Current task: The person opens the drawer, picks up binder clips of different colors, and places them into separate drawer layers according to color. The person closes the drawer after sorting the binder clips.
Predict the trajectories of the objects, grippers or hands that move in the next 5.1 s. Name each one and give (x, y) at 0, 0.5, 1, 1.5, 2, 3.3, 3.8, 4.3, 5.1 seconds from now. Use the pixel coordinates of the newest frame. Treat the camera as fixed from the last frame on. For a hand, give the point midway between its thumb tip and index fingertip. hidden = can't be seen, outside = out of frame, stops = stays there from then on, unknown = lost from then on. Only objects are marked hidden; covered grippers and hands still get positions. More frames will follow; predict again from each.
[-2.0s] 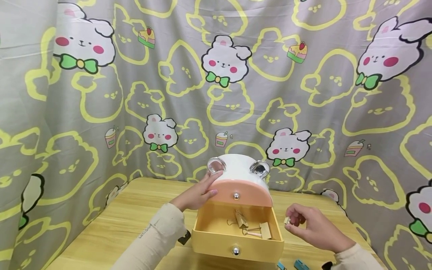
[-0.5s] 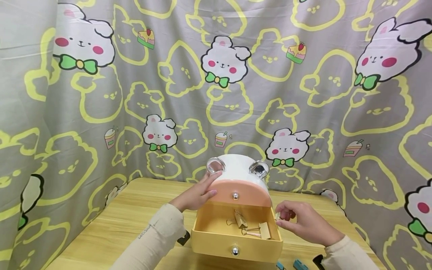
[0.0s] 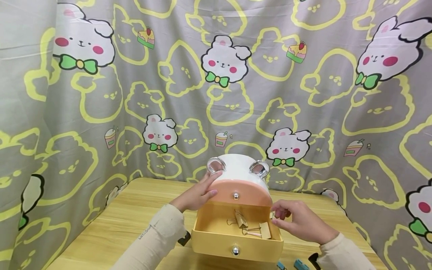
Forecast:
small yellow binder clip: (273, 215) (269, 214) (248, 224) (248, 224) (248, 224) (248, 224) hidden hidden hidden
yellow drawer with silver knob: (237, 232) (237, 232) (237, 232) (237, 232) (237, 230) (236, 228) (237, 225) (236, 220) (235, 216)
left hand: (219, 183) (219, 183) (212, 180) (196, 199) (195, 212) (198, 216) (200, 213) (202, 214) (201, 211)
right hand: (272, 220) (269, 219) (273, 213) (278, 209) (279, 219) (276, 220) (276, 218) (273, 214) (272, 211)

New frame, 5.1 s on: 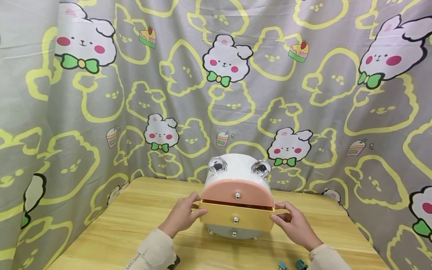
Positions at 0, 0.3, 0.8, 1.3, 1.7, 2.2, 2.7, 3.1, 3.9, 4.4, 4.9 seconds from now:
left hand: (203, 210) (203, 209) (203, 208) (204, 204) (215, 184) (228, 179) stops
right hand: (273, 211) (273, 212) (273, 212) (274, 216) (262, 231) (243, 237) (232, 240) (231, 240) (231, 242) (231, 248) (232, 254)

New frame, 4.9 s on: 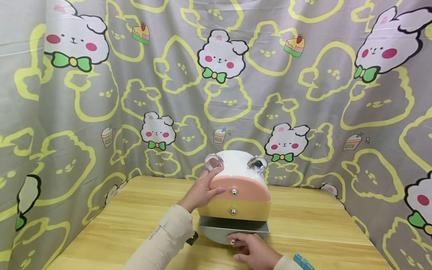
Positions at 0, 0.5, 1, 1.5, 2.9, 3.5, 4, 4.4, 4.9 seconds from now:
gray-green drawer with silver knob: (234, 232) (234, 234) (234, 238) (235, 240) stops
right hand: (229, 251) (230, 256) (231, 263) (231, 269) outside outside outside outside outside

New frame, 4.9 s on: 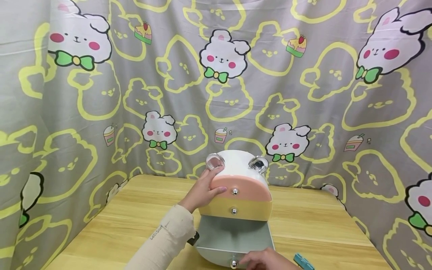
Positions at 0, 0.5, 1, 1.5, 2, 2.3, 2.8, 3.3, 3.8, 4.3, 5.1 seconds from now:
right hand: outside outside outside outside (285, 267) (286, 262) (289, 257) (293, 257) (296, 261) (297, 264) (298, 265)

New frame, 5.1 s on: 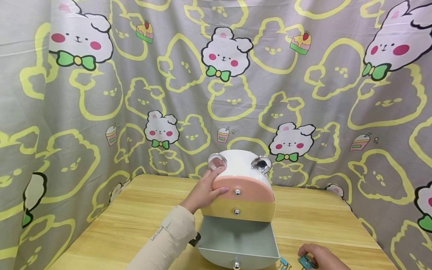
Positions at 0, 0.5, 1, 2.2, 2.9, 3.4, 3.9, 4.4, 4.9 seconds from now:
large blue binder clip: (307, 262) (307, 261) (305, 257) (299, 248) (297, 242) (294, 238) (291, 235) (288, 233) (284, 232)
right hand: (303, 267) (303, 266) (302, 262) (298, 253) (293, 246) (290, 242) (287, 238) (283, 235) (280, 235)

